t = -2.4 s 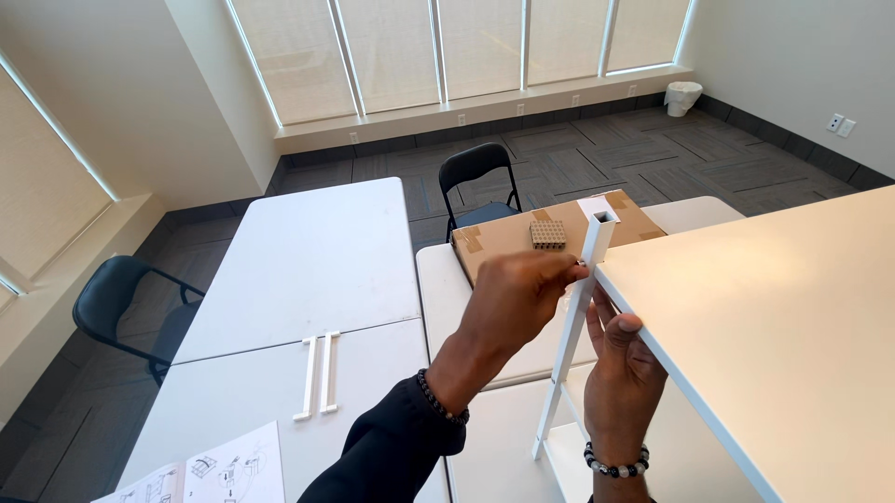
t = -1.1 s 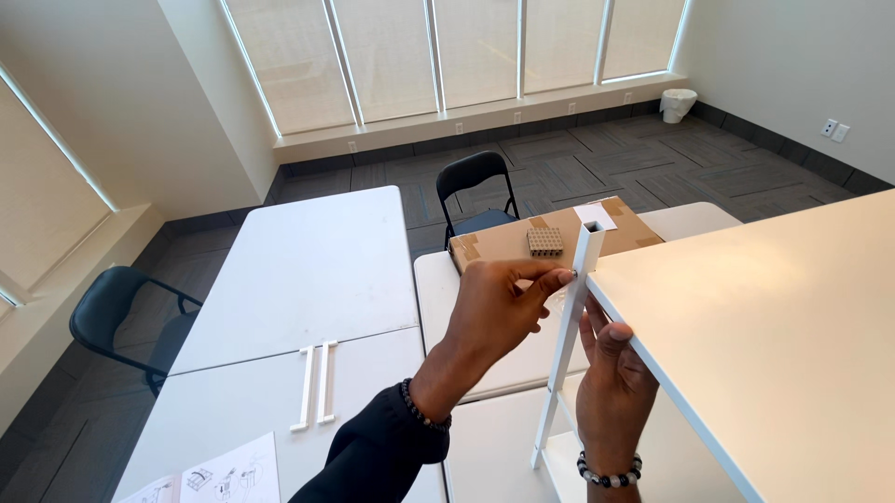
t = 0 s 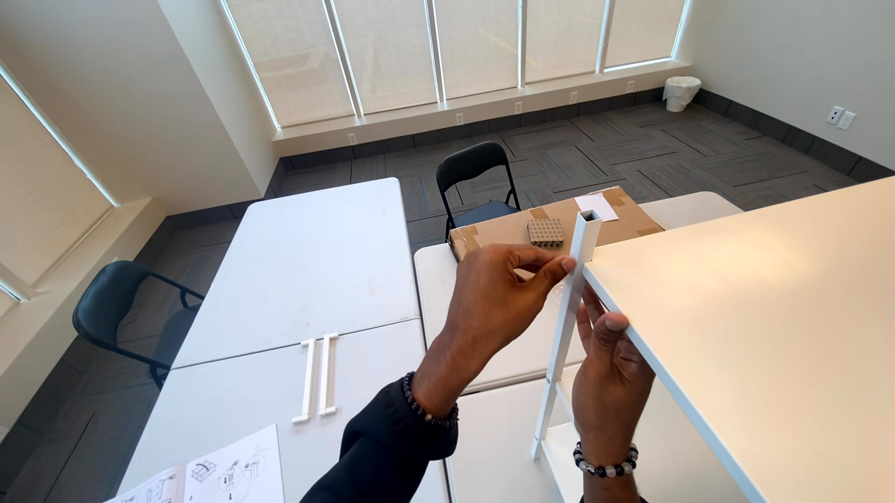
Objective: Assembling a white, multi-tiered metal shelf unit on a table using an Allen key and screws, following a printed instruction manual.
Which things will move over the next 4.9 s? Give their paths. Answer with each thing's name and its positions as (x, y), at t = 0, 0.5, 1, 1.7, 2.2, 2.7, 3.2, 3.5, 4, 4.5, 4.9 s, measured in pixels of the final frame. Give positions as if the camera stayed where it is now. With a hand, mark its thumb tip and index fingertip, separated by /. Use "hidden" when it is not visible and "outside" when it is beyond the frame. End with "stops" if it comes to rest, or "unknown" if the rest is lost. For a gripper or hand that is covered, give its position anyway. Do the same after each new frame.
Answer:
left hand: (572, 263)/(568, 256) (575, 264)/(575, 256) (566, 279)/(569, 266) (575, 267)/(571, 261) (573, 278)/(577, 263) (574, 268)/(567, 257) (552, 279)/(567, 263) (560, 289)/(572, 269) (572, 278)/(574, 260) (554, 306)/(562, 287) (440, 433)/(448, 413)
right hand: (617, 316)/(617, 278) (618, 316)/(628, 274) (621, 320)/(644, 276) (617, 315)/(617, 276) (620, 319)/(635, 276) (615, 315)/(608, 279) (614, 316)/(627, 277) (616, 315)/(626, 276) (614, 316)/(628, 276) (621, 322)/(618, 280) (526, 382)/(544, 351)

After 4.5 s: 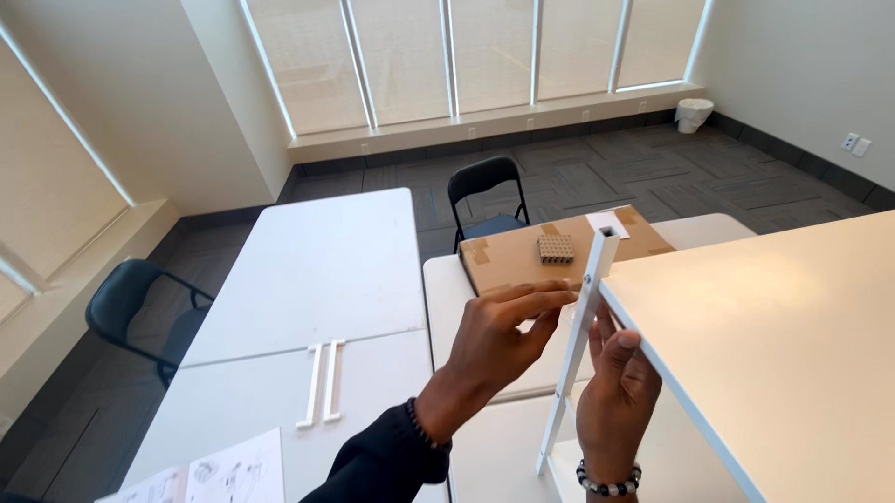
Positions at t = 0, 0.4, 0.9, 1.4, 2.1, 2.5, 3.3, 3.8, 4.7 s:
left hand: (565, 314)/(573, 296) (446, 435)/(454, 416) outside outside outside outside outside outside outside
right hand: (632, 332)/(629, 292) (534, 388)/(553, 359) outside outside outside outside outside outside outside

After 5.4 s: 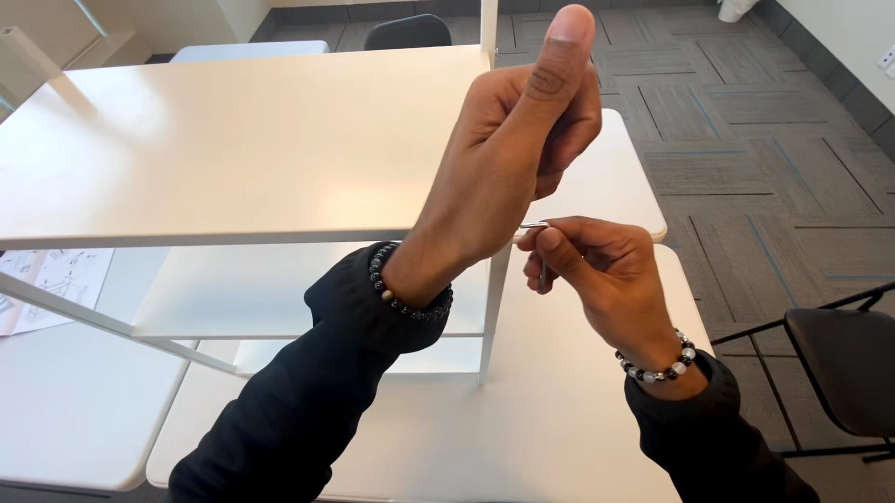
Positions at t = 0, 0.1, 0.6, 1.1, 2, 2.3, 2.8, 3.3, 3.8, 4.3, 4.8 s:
silver Allen key: (541, 245) (539, 244) (540, 243) (546, 230) (545, 270) (546, 270) (544, 265) (532, 225) (531, 217) (544, 241) (527, 193)
left hand: (565, 42)/(562, 162) (564, 47)/(566, 165) (586, 57)/(561, 176) (596, 65)/(560, 185) (608, 63)/(557, 180) (599, 53)/(552, 183) (601, 53)/(554, 181) (614, 58)/(552, 184) (577, 60)/(583, 156) (523, 170)/(519, 155) (520, 168)/(514, 154)
right hand: (543, 236)/(518, 244) (538, 235)/(517, 244) (544, 236)/(516, 249) (538, 238)/(521, 244) (535, 232)/(517, 260) (534, 232)/(522, 263) (532, 229)/(515, 257) (525, 232)/(519, 246) (545, 205)/(523, 210) (547, 246)/(548, 241) (533, 185)/(535, 169)

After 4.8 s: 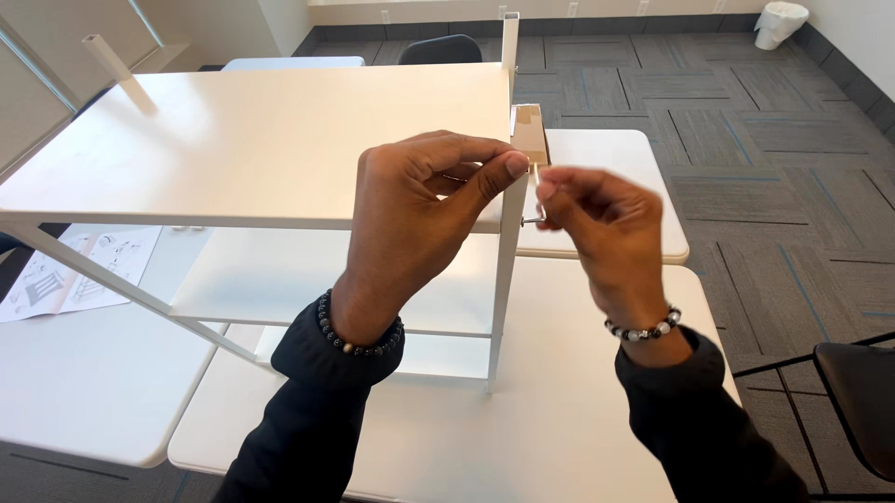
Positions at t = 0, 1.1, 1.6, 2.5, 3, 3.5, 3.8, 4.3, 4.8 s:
silver Allen key: (538, 200) (550, 256) (554, 249) (567, 185) (601, 165) (583, 60) (547, 57) stops
left hand: (522, 166)/(520, 155) (523, 187)/(519, 163) (524, 184)/(518, 174) (509, 199)/(500, 181) (520, 168)/(508, 160) (512, 53)/(522, 25) (508, 43)/(522, 33) stops
right hand: (541, 190)/(544, 175) (583, 285)/(536, 277) (544, 231)/(538, 226) (556, 178)/(543, 229) (592, 165)/(584, 148) (574, 75)/(572, 62) (539, 66)/(538, 60) stops

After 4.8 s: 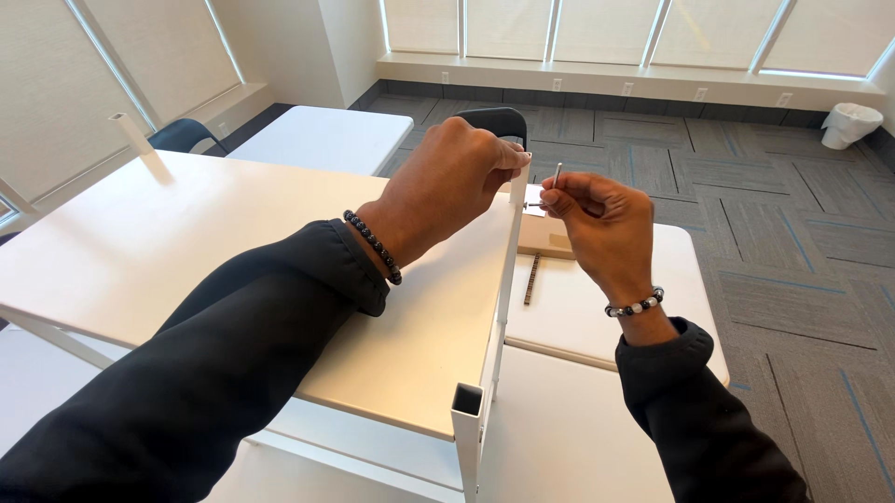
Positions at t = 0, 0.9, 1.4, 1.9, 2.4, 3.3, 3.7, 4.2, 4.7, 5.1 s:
silver Allen key: (554, 186) (540, 226) (543, 215) (544, 214) (533, 210) (539, 228) (539, 228) (539, 235) (540, 218) (584, 268)
left hand: (508, 173)/(525, 164) (508, 180)/(524, 168) (506, 181)/(521, 168) (507, 179)/(522, 170) (513, 185)/(519, 171) (514, 183)/(520, 168) (517, 177)/(524, 170) (522, 158)/(512, 167) (519, 157)/(508, 166) (509, 252)/(509, 233)
right hand: (546, 192)/(546, 186) (556, 213)/(532, 233) (614, 209)/(537, 217) (555, 217)/(532, 210) (546, 196)/(530, 249) (538, 247)/(538, 208) (527, 250)/(529, 199) (533, 216)/(533, 202) (533, 216)/(531, 197) (579, 268)/(580, 241)

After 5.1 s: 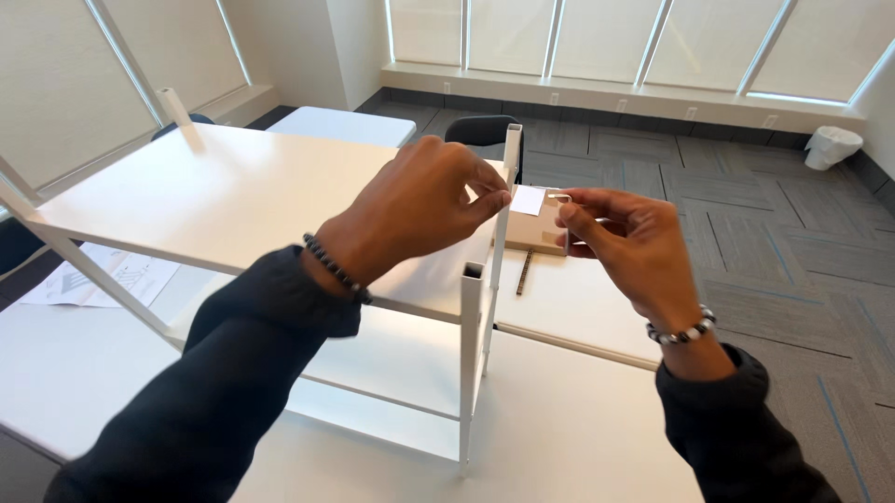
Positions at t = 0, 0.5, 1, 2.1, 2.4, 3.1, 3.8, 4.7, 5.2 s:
silver Allen key: (566, 217) (311, 226) outside (42, 234) (45, 247) (39, 201) (60, 227) (10, 214) (27, 248)
small metal screw: hidden hidden hidden (51, 227) (57, 229) (40, 226) (65, 229) (11, 224) hidden
left hand: (505, 197)/(506, 186) (193, 271)/(232, 265) outside/(13, 238) (33, 225)/(59, 226) (32, 231)/(73, 229) (31, 217)/(52, 202) (49, 241)/(63, 235) (24, 223)/outside (38, 249)/(19, 237)
right hand: (562, 214)/(564, 197) (285, 213)/(299, 195) outside (13, 204)/(24, 184) (23, 206)/(34, 185) (26, 210)/(37, 186) (32, 208)/(39, 187) (28, 208)/(34, 184) (35, 207)/(42, 183)

